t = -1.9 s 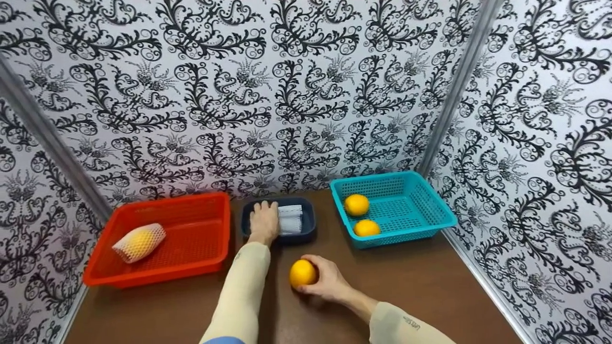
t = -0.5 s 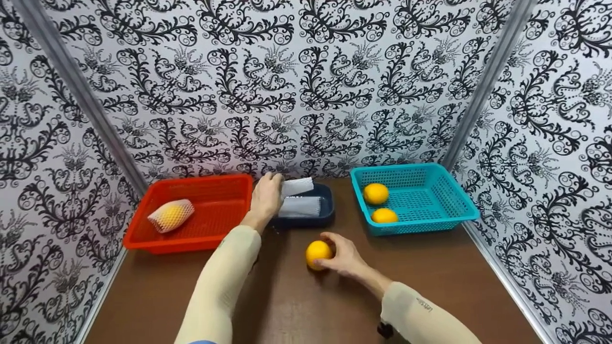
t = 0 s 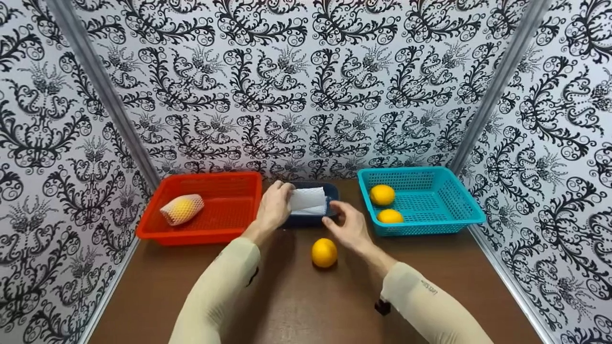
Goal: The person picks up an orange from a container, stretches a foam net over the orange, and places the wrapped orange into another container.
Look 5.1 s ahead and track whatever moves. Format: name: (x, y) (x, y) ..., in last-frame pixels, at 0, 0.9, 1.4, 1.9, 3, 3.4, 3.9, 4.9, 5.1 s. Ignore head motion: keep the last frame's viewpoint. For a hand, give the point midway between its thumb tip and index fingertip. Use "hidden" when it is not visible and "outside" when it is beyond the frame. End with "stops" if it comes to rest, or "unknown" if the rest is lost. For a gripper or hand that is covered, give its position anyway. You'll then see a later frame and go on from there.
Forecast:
white foam net: (308, 199) (309, 217) (309, 225) (314, 234) (323, 238) (324, 242) (324, 248) (323, 245) (321, 242)
left hand: (294, 194) (297, 212) (294, 210) (319, 227) (314, 232) (313, 237) (310, 243) stops
right hand: (329, 214) (321, 224) (328, 221) (327, 223) (330, 228) (333, 234) (334, 240) (334, 238) (334, 233)

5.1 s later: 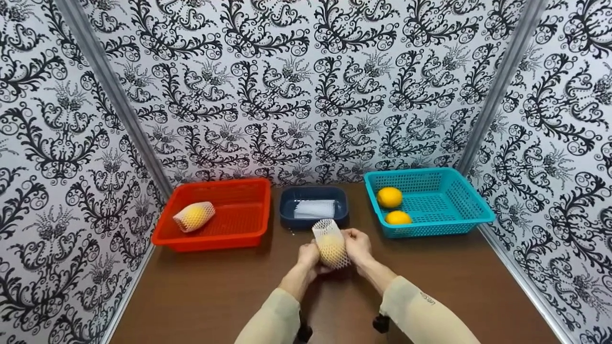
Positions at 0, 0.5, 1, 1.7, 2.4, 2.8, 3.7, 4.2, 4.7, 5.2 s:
orange: (331, 250) (328, 246) (327, 246) (329, 240) (336, 235) (333, 235) (315, 235) (288, 225) (254, 210) (227, 201)
white foam net: (330, 245) (327, 243) (327, 246) (328, 238) (336, 235) (333, 234) (316, 233) (289, 222) (256, 207) (229, 199)
left hand: (320, 245) (323, 244) (322, 245) (315, 239) (326, 232) (333, 241) (319, 237) (291, 228) (257, 215) (228, 207)
right hand: (342, 236) (340, 234) (339, 237) (329, 239) (341, 231) (338, 231) (322, 233) (305, 235) (283, 242) (267, 240)

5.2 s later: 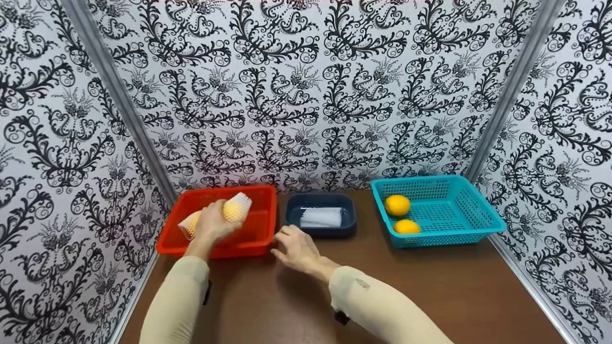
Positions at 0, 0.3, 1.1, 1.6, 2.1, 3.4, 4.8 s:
orange: (234, 209) (225, 214) (222, 224) (225, 222) (227, 221) (221, 227) (221, 227)
white foam net: (236, 207) (227, 212) (226, 222) (228, 220) (231, 219) (221, 227) (221, 227)
left hand: (235, 215) (226, 221) (224, 223) (226, 221) (234, 217) (305, 235) (402, 238)
right hand: (275, 250) (271, 248) (265, 245) (268, 249) (278, 245) (377, 214) (407, 226)

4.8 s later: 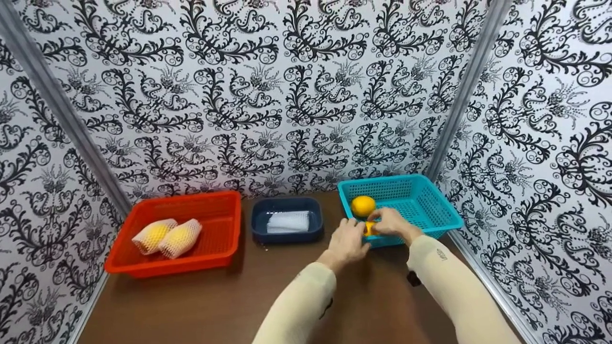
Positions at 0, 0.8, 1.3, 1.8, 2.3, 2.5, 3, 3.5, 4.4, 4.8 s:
orange: (372, 227) (370, 226) (369, 222) (366, 213) (348, 223) (341, 227) (327, 244) (311, 260) (310, 271) (310, 270)
left hand: (368, 240) (368, 240) (366, 239) (355, 230) (346, 232) (341, 234) (328, 250) (313, 265) (310, 278) (304, 277)
right hand: (373, 227) (368, 232) (368, 228) (365, 212) (347, 221) (341, 226) (327, 243) (314, 260) (308, 271) (309, 273)

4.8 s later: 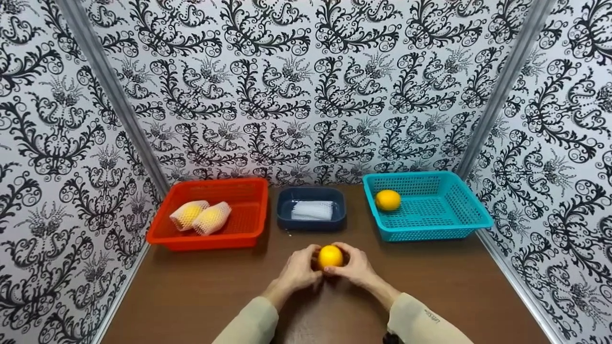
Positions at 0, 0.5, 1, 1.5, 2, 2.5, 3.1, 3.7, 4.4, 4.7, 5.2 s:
orange: (331, 257) (327, 262) (322, 256) (323, 242) (321, 226) (327, 227) (328, 240) (329, 248) (297, 262) stops
white foam net: (313, 209) (313, 209) (313, 209) (313, 209) (318, 208) (320, 205) (317, 195) (315, 188) (313, 221) (315, 229) (318, 237)
left hand: (324, 263) (315, 239) (312, 218) (309, 207) (310, 211) (312, 208) (308, 199) (306, 192) (308, 219) (312, 229) (311, 228)
right hand: (329, 260) (330, 260) (329, 261) (330, 260) (329, 260) (330, 260) (330, 260) (331, 261) (337, 236) (331, 227) (333, 228)

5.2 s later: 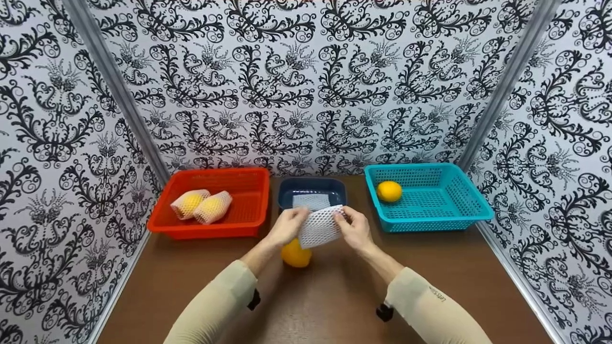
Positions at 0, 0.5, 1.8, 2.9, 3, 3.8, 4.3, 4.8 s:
orange: (296, 253) (296, 253) (296, 253) (307, 254) (309, 252) (325, 243) (330, 248) (335, 251)
white foam net: (320, 226) (317, 228) (303, 236) (302, 240) (302, 236) (311, 232) (314, 229) (326, 227)
right hand: (335, 218) (329, 216) (316, 234) (317, 239) (319, 236) (328, 225) (320, 231) (332, 228)

